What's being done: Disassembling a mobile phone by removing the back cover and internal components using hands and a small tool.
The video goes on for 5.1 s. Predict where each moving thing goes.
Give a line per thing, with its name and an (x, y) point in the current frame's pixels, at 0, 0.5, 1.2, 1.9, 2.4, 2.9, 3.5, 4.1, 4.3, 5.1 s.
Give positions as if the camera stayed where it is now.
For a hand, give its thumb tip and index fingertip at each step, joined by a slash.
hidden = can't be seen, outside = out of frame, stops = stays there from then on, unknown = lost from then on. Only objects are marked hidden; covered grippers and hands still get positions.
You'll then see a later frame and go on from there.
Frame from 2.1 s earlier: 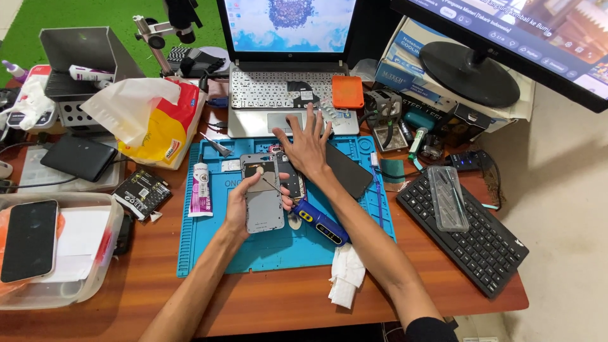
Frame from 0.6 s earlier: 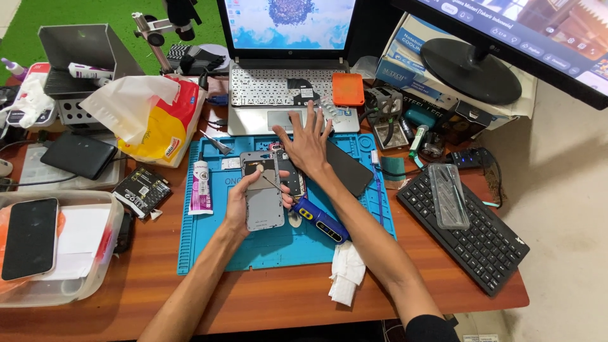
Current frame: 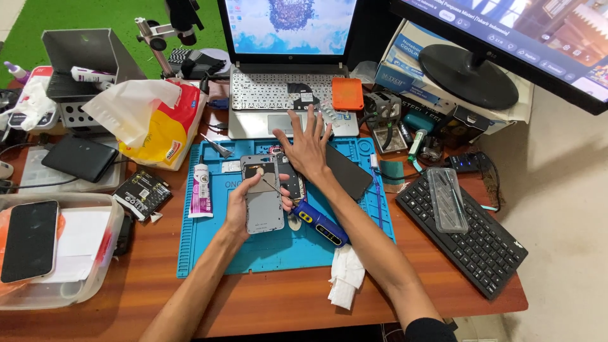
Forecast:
blue electric rotary tool: (320, 223) (320, 223) (320, 223) (310, 216) (327, 218) stops
left hand: (261, 173)/(289, 172) (262, 173)/(289, 173) (266, 170)/(287, 171) (256, 174)/(287, 172) (260, 178)/(285, 172) (284, 177)/(270, 174) (276, 185)/(282, 183) (286, 178)/(274, 178) (283, 173)/(270, 173) (266, 192)/(277, 171)
right hand: (274, 130)/(289, 111) (274, 130)/(289, 112) (271, 128)/(287, 115) (293, 226)/(300, 193) (308, 218)/(313, 213) (311, 217)/(318, 216) (314, 217)/(318, 211) (312, 220)/(316, 213) (310, 224)/(315, 215) (306, 202)/(305, 195)

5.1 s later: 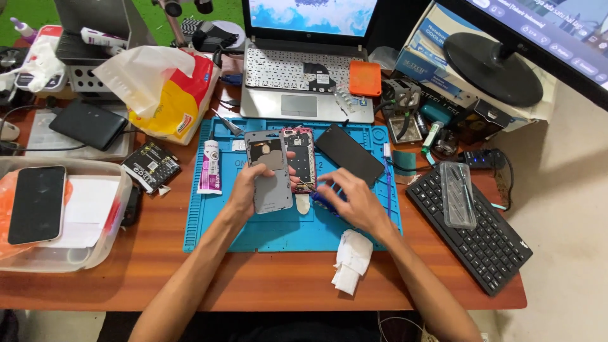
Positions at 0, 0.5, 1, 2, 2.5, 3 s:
gray phone midframe: (269, 172) (267, 172) (269, 172) (271, 163) (299, 161) (298, 171)
blue electric rotary tool: (336, 202) (340, 203) (340, 203) (342, 199) (360, 193) (364, 204)
left hand: (280, 173)/(291, 153) (283, 171)/(291, 155) (284, 173)/(290, 155) (287, 160)/(286, 145) (310, 150)/(307, 148) (317, 166)/(302, 161)
right hand: (319, 186)/(318, 180) (302, 112)/(306, 106) (304, 121)/(305, 114) (327, 209)/(333, 188) (344, 194)/(347, 188) (343, 205)/(338, 197)

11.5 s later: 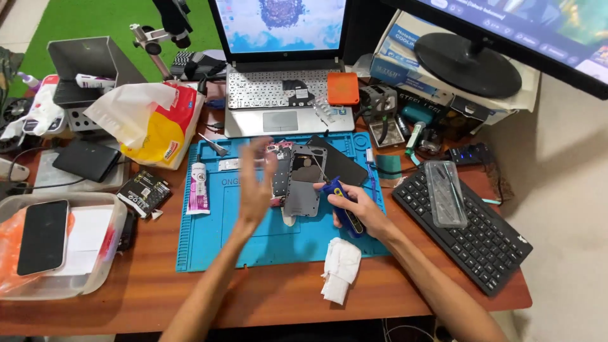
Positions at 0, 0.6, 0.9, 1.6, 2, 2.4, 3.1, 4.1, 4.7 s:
gray phone midframe: (306, 181) (292, 185) (274, 178) (269, 176) (268, 176) (270, 178) (268, 179) (267, 177) (261, 175)
left hand: (269, 156)/(269, 139) (297, 179)/(309, 174) (278, 169)/(291, 164) (288, 177)/(288, 163) (289, 175)/(286, 163) (288, 181)/(290, 164) (288, 178)/(287, 164) (289, 178)/(288, 163) (286, 169)/(282, 168)
right hand: (327, 197)/(318, 193) (322, 201)/(317, 199) (334, 195)/(326, 183) (327, 209)/(332, 188) (323, 215)/(327, 194) (328, 206)/(332, 186) stops

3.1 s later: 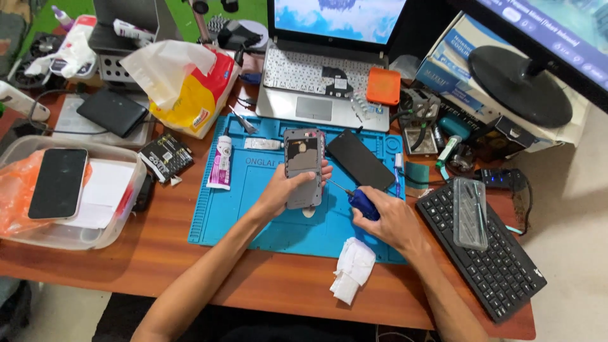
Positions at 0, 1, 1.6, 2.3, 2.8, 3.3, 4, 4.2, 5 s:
gray phone midframe: (303, 169) (302, 167) (299, 164) (300, 163) (295, 160) (294, 156) (287, 151) stops
left hand: (324, 172)/(322, 157) (324, 172)/(323, 156) (327, 163)/(317, 160) (320, 166)/(321, 157) (320, 160)/(314, 154) (315, 156)/(311, 151) (310, 165)/(308, 147) (313, 168)/(309, 149) (307, 162)/(304, 148)
right hand: (352, 211)/(358, 190) (354, 210)/(361, 189) (353, 209)/(360, 189) (352, 212)/(359, 192) (353, 214)/(358, 193) (351, 216)/(357, 193) (357, 202)/(366, 182) (358, 201)/(367, 182) (352, 210)/(359, 189)

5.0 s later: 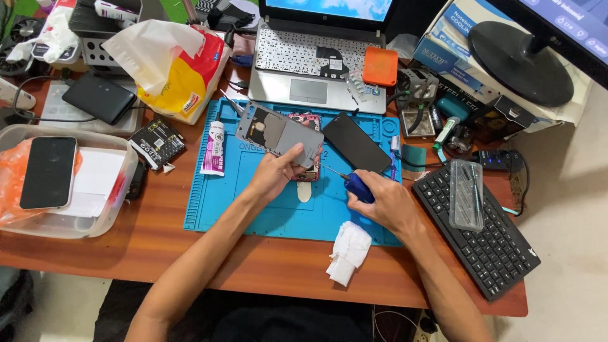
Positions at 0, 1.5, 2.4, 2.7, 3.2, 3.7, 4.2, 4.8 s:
gray phone midframe: (280, 135) (292, 133) (298, 137) (299, 135) (301, 136) (306, 140) stops
left hand: (300, 146)/(298, 132) (298, 146)/(300, 138) (306, 151)/(310, 148) (301, 148)/(308, 143) (305, 150)/(313, 147) (309, 153)/(317, 150) stops

